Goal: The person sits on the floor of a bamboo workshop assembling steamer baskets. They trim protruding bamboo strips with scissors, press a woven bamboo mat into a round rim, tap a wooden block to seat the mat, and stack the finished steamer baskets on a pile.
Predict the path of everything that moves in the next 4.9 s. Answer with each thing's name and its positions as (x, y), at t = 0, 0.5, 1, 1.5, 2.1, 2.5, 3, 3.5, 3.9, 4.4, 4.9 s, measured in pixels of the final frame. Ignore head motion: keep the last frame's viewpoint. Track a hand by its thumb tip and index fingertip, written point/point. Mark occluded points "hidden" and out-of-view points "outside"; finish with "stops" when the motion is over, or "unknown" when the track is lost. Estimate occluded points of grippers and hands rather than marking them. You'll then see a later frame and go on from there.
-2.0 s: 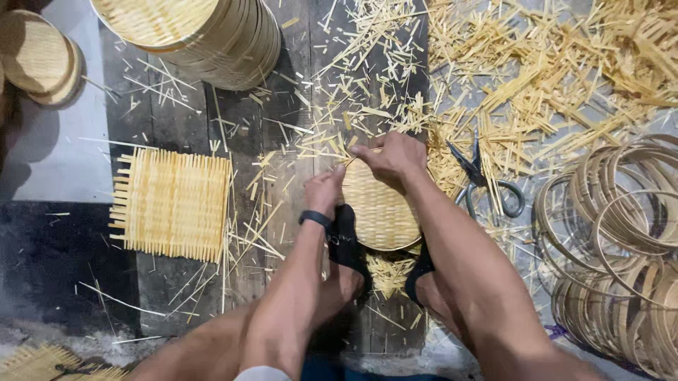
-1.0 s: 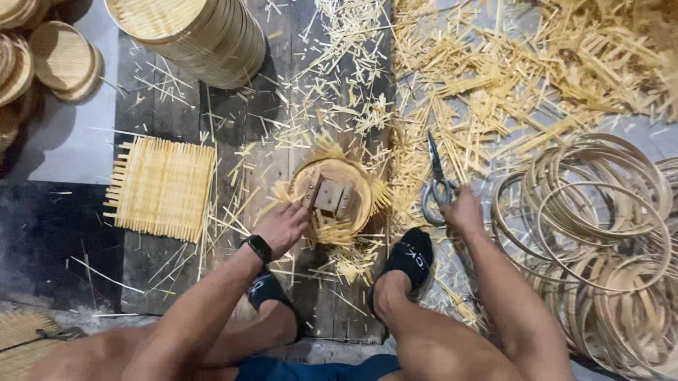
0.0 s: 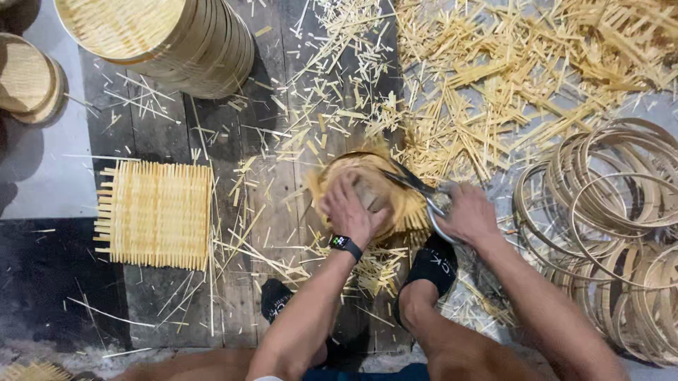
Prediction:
large metal scissors: (428, 194) (428, 181) (435, 182) (427, 178) (434, 181) (436, 180) (431, 178) (421, 171) (432, 176) stops
round wooden mold with block handle: (363, 195) (368, 200) (370, 205) (376, 204) (375, 210) (375, 207) (377, 207) (380, 209) (379, 208) (375, 208) (374, 208)
round woven bamboo steamer tray: (363, 197) (368, 202) (369, 206) (374, 205) (375, 210) (374, 207) (377, 207) (380, 209) (380, 207) (376, 208) (374, 208)
left hand: (386, 211)/(347, 173) (383, 222)/(361, 170) (366, 235)/(375, 179) (387, 217)/(368, 171) (369, 227)/(391, 189) (383, 231)/(363, 177) (391, 232)/(363, 176) (381, 241)/(383, 179) (397, 233)/(383, 179) (369, 233)/(396, 193) (397, 234)/(382, 183)
right hand: (428, 209)/(450, 191) (445, 193)/(456, 186) (439, 195)/(458, 179) (437, 194)/(460, 172) (444, 191)/(460, 179) (451, 189)/(462, 182) (454, 181)/(461, 176) (454, 177)/(458, 175) (452, 185)/(461, 174) (453, 195)/(463, 182) (463, 188)/(464, 175)

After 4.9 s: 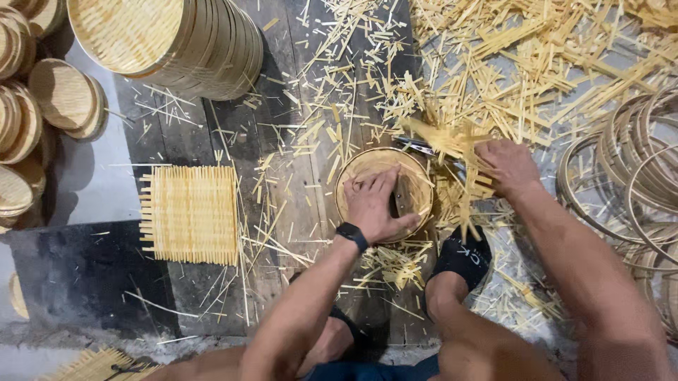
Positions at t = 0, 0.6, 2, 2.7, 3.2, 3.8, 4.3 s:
large metal scissors: (445, 159) (533, 102) (491, 115) stops
round wooden mold with block handle: (385, 195) (382, 196) (403, 202) (398, 198) (400, 187) (385, 186) (376, 187)
round woven bamboo steamer tray: (385, 195) (382, 197) (403, 200) (399, 199) (402, 188) (385, 193) (383, 188)
left hand: (410, 221)/(392, 168) (405, 224)/(408, 182) (418, 157)/(410, 152) (362, 182)/(356, 179) (378, 222)/(382, 220) (357, 189)/(350, 169) (335, 162)/(346, 182)
right hand: (483, 166)/(484, 151) (530, 121)/(557, 122) (440, 186)/(448, 186) (443, 206)/(444, 206) (435, 212)/(432, 218) (394, 240)/(413, 152) (372, 226)/(371, 171)

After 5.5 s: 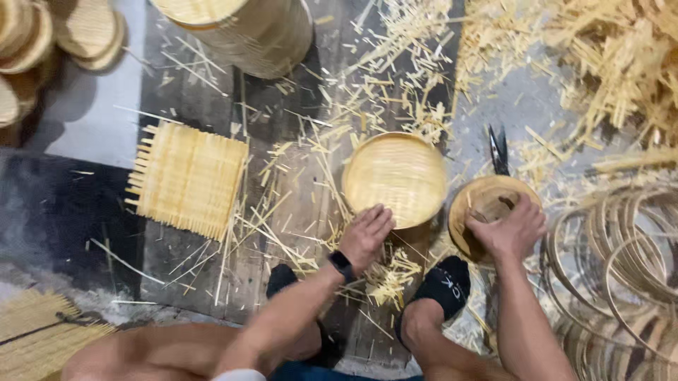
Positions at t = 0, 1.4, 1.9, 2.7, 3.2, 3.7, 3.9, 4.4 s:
round woven bamboo steamer tray: (394, 180) hidden hidden hidden hidden hidden hidden outside
right hand: (468, 219)/(523, 196) outside unknown

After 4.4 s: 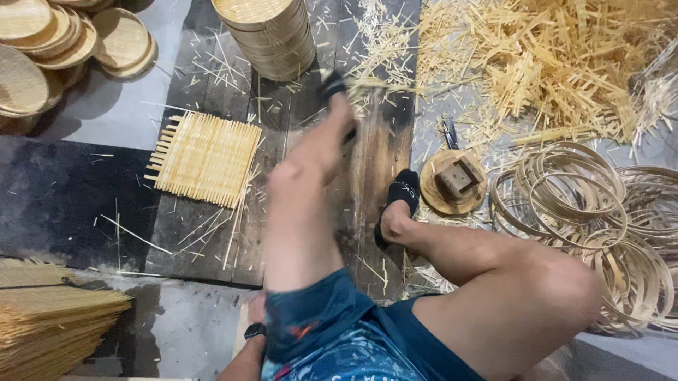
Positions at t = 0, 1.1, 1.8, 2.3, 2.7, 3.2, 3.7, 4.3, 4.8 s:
round wooden mold with block handle: (453, 181) (449, 173) (399, 183) hidden hidden hidden hidden hidden hidden
square woven bamboo mat: (207, 159) (205, 154) (266, 64) (378, 180) (372, 184) (360, 193) (381, 168) stops
thin bamboo hoop: hidden hidden hidden (571, 223) (571, 223) (571, 223) (517, 196) (424, 204) (400, 123)
left hand: (283, 292)/(281, 289) (244, 180)/(216, 167) (219, 99)/(230, 82) (360, 231)/(374, 213) (336, 181)/(329, 178) (328, 188)/(316, 179) (402, 133)/(405, 134) (397, 116)/(393, 158) (340, 110)/(357, 115)
right hand: (466, 251)/(478, 243) (441, 174)/(465, 165) (433, 188)/(429, 183) (414, 189)/(412, 185) (405, 194)/(409, 190) (462, 198)/(478, 196) (470, 207)/(468, 201) (401, 153)/(410, 148) (468, 109)/(449, 116)

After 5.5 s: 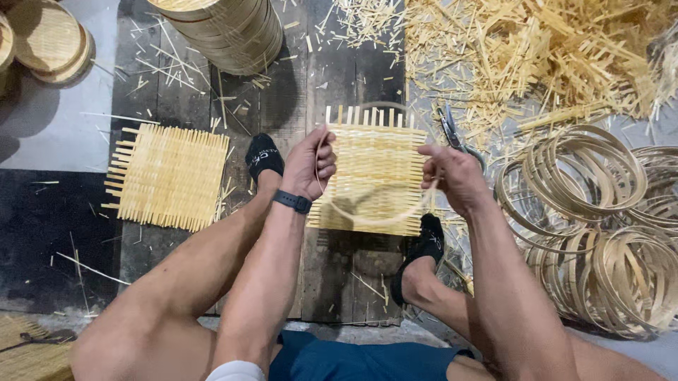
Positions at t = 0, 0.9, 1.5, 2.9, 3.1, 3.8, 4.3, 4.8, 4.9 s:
thin bamboo hoop: (377, 164) (366, 182) (368, 182) (373, 186) (370, 188) stops
left hand: (321, 126)/(326, 141) (321, 172)/(316, 171) (324, 177)/(318, 174) (370, 139)/(371, 137) (367, 141)/(368, 144) (336, 148)/(328, 144) (324, 162)/(324, 168) (323, 171)/(322, 181) (322, 172)/(323, 184)
right hand: (431, 152)/(422, 155) (411, 174)/(414, 172) (413, 175)/(418, 173) (355, 207)/(353, 189) (384, 147)/(384, 139) (344, 140)/(354, 142) (335, 141)/(357, 148) (325, 154)/(334, 151) (325, 153)/(334, 152)

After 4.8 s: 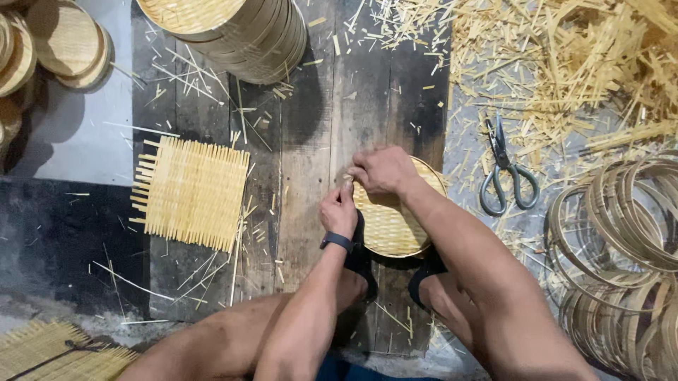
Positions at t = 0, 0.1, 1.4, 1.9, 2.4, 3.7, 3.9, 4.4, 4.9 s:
large metal scissors: (503, 165) (503, 165) (503, 165) (496, 165) (504, 212) (480, 220) (470, 204) (478, 202) (469, 199)
round wooden mold with block handle: hidden hidden (414, 191) (390, 209) (394, 201) (409, 206) (409, 207) (406, 209) (402, 210)
square woven bamboo mat: (397, 208) (398, 209) (405, 191) (391, 202) (395, 201) (409, 209) (407, 210) (403, 213) (396, 206)
thin bamboo hoop: (397, 207) (398, 208) (407, 198) (390, 210) (393, 203) (408, 207) (408, 208) (405, 209) (401, 210)
left hand: (349, 184)/(348, 193) (349, 184)/(349, 195) (388, 222)/(392, 216) (425, 215)/(385, 181) (413, 226)/(425, 187) (425, 224)/(407, 177) (420, 229)/(409, 176) (406, 234)/(423, 185) (416, 225)/(394, 178)
right hand: (352, 172)/(362, 167) (351, 171)/(362, 167) (560, 207)/(569, 211) (488, 199)/(512, 183) (484, 231)/(494, 238) (475, 232)/(497, 231) (480, 220)/(499, 212) (484, 211)/(496, 203) (476, 208)/(495, 200)

